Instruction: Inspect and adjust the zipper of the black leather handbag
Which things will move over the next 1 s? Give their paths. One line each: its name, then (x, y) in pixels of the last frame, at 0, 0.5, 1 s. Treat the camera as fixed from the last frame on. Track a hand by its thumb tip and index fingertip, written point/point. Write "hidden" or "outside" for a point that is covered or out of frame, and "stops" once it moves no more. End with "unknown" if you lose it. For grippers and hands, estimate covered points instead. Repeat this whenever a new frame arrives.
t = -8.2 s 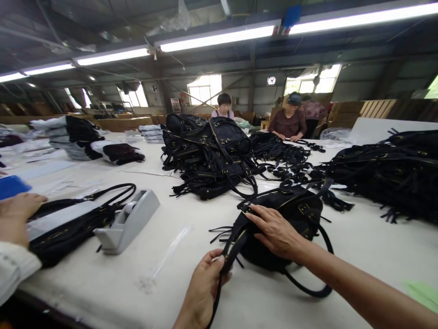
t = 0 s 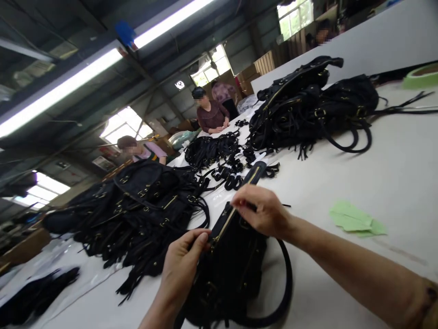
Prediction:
black leather handbag: (231, 258) (231, 269) (221, 272)
left hand: (209, 231)/(210, 232) (204, 293)/(206, 274) (201, 294)/(203, 285)
right hand: (238, 204)/(233, 206) (220, 258)/(215, 261) (223, 237)/(217, 238)

